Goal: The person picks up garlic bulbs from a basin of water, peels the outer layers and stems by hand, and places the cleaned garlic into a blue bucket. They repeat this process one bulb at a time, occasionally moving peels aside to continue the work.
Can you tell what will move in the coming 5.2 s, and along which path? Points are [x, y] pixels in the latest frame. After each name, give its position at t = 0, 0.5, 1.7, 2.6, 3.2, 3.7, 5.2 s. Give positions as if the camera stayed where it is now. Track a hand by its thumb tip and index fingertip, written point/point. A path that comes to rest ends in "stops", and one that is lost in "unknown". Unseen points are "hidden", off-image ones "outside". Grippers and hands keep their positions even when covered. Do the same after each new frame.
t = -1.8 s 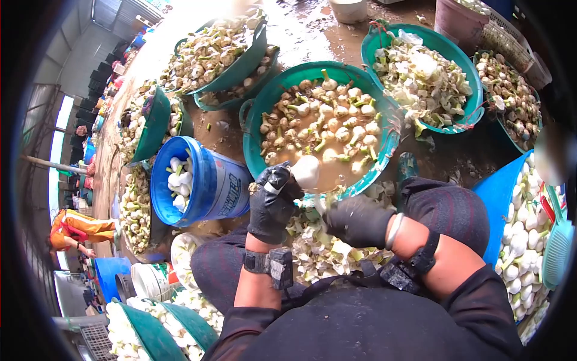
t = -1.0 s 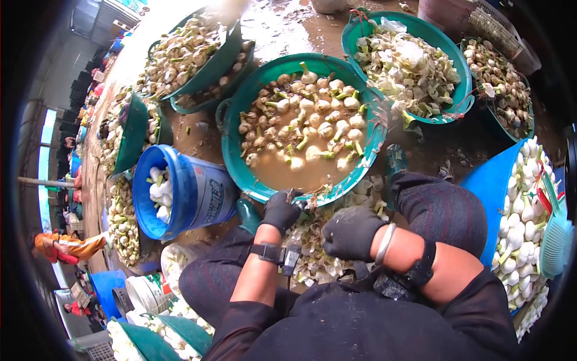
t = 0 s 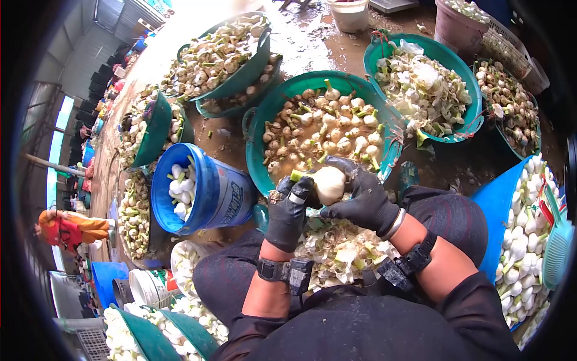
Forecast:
garlic bulb: [328, 184] [334, 184] [327, 205] [290, 176] [322, 190] [323, 192] [334, 229]
left hand: [308, 185]/[312, 181] [313, 194]/[313, 184] [302, 203]/[305, 187] [286, 193]/[281, 177] [310, 198]/[304, 182] [314, 197]/[309, 188] [316, 207]/[313, 191]
right hand: [325, 211]/[328, 161] [337, 187]/[328, 169] [335, 189]/[330, 184] [339, 233]/[334, 228] [339, 200]/[338, 182] [342, 203]/[343, 197] [336, 213]/[323, 225]

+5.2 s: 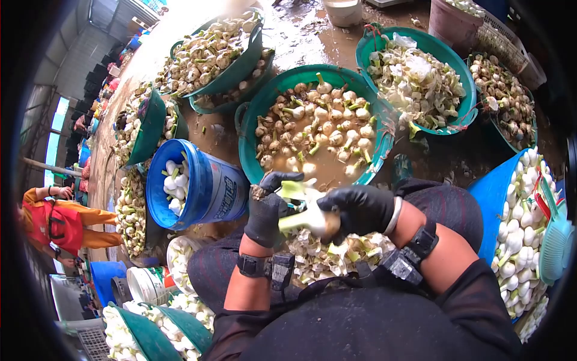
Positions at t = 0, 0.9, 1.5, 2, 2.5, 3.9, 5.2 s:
garlic bulb: [321, 219] [275, 186] [282, 178] [174, 176] hidden hidden hidden
garlic bulb: [309, 169] [309, 169] [309, 169] [309, 169] hidden [313, 169] [293, 186]
left hand: [304, 198]/[301, 183] [258, 185]/[268, 178] [265, 184]/[271, 183] [213, 184]/[218, 180] [313, 164]/[303, 166] [289, 170]/[301, 165] [275, 187]/[282, 180]
right hand: [323, 203]/[310, 216] [355, 161]/[339, 160] [377, 139]/[371, 132] [362, 242]/[351, 236] [342, 208]/[344, 193] [315, 166]/[312, 148] [313, 168]/[305, 170]

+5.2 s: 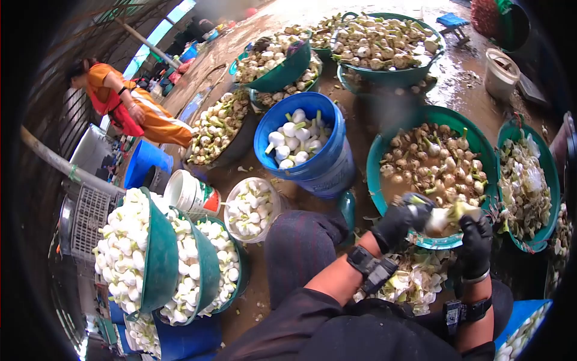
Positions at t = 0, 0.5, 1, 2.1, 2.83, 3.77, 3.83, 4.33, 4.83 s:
garlic bulb: [437, 219] [394, 190] hidden hidden hidden hidden hidden hidden hidden
garlic bulb: hidden [412, 202] [412, 202] [446, 218] [433, 228] hidden hidden hidden [390, 218]
left hand: [424, 210]/[429, 207] [384, 184]/[387, 182] [405, 195]/[402, 185] [438, 216]/[443, 207] [432, 224]/[436, 201] [377, 240]/[380, 222] [379, 246]/[382, 229] [386, 257]/[392, 248] [368, 230]/[369, 221]
right hand: [464, 218]/[458, 215] [519, 220]/[511, 214] [443, 260]/[441, 259] [456, 234]/[462, 204] [439, 247]/[443, 226] [397, 237]/[388, 224] [396, 241]/[388, 226] [400, 263]/[406, 244] [406, 228]/[410, 223]

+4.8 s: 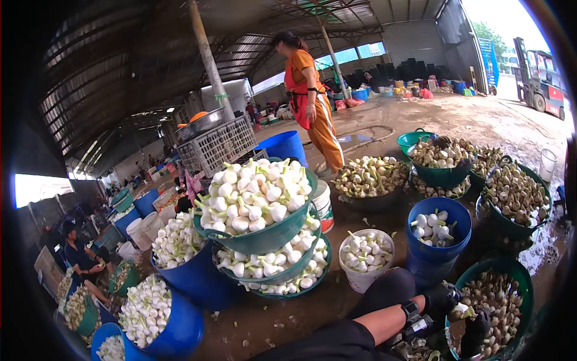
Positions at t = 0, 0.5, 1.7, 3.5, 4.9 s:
garlic bulb: [460, 312] [457, 282] [475, 301] hidden hidden
left hand: [452, 307]/[456, 301] [451, 280]/[455, 280] [469, 302]/[473, 302] [479, 332]/[485, 328] [491, 317]/[491, 319]
right hand: [468, 319]/[472, 316] [478, 324]/[480, 319] [509, 323]/[507, 322] [489, 339]/[498, 334] [495, 327]/[497, 322]

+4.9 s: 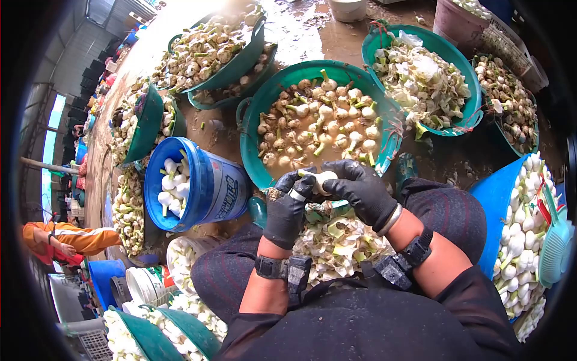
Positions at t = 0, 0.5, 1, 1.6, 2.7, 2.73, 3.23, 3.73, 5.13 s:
small garlic bulb: [325, 182] [324, 184] [330, 190] [306, 189] [298, 194] [302, 196] [151, 252] hidden hidden
left hand: [305, 182]/[312, 175] [311, 194]/[316, 189] [309, 201]/[315, 183] [289, 194]/[293, 181] [292, 208]/[295, 193] [297, 211]/[301, 197] [147, 258]/[146, 253] [289, 222]/[289, 208] [312, 201]/[311, 192]
right hand: [328, 183]/[324, 169] [326, 187]/[325, 170] [336, 184]/[322, 185] [340, 233]/[332, 226] [320, 214]/[321, 196] [319, 210]/[320, 193] [334, 222]/[332, 220] [358, 168]/[350, 155] [332, 189]/[331, 160]

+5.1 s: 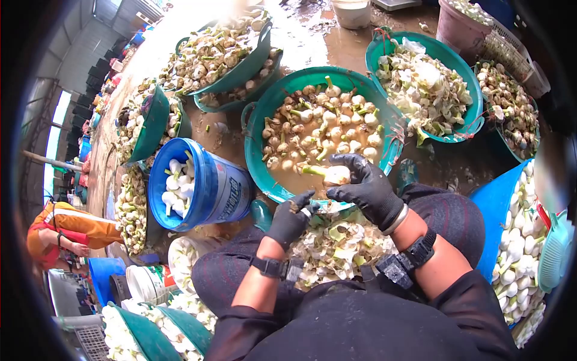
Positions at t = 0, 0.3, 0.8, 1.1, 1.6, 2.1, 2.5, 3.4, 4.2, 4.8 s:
garlic bulb: [336, 176] [331, 183] [332, 192] [330, 224] [326, 206] [317, 193] [330, 190] [331, 221] [290, 192] [306, 196]
left hand: [314, 204]/[313, 195] [310, 181]/[316, 180] [311, 191]/[316, 183] [318, 206]/[319, 194] [310, 205]/[311, 195] [297, 193]/[302, 183] [310, 189]/[314, 181] [308, 209]/[313, 195] [275, 193]/[282, 185] [292, 210]/[292, 197]
right hand: [332, 191]/[332, 163] [327, 197]/[328, 169] [334, 189]/[327, 173] [328, 200]/[319, 217] [326, 192]/[318, 193] [324, 227]/[330, 185] [325, 204]/[324, 175] [330, 204]/[319, 218] [319, 241]/[309, 227] [319, 200]/[319, 193]

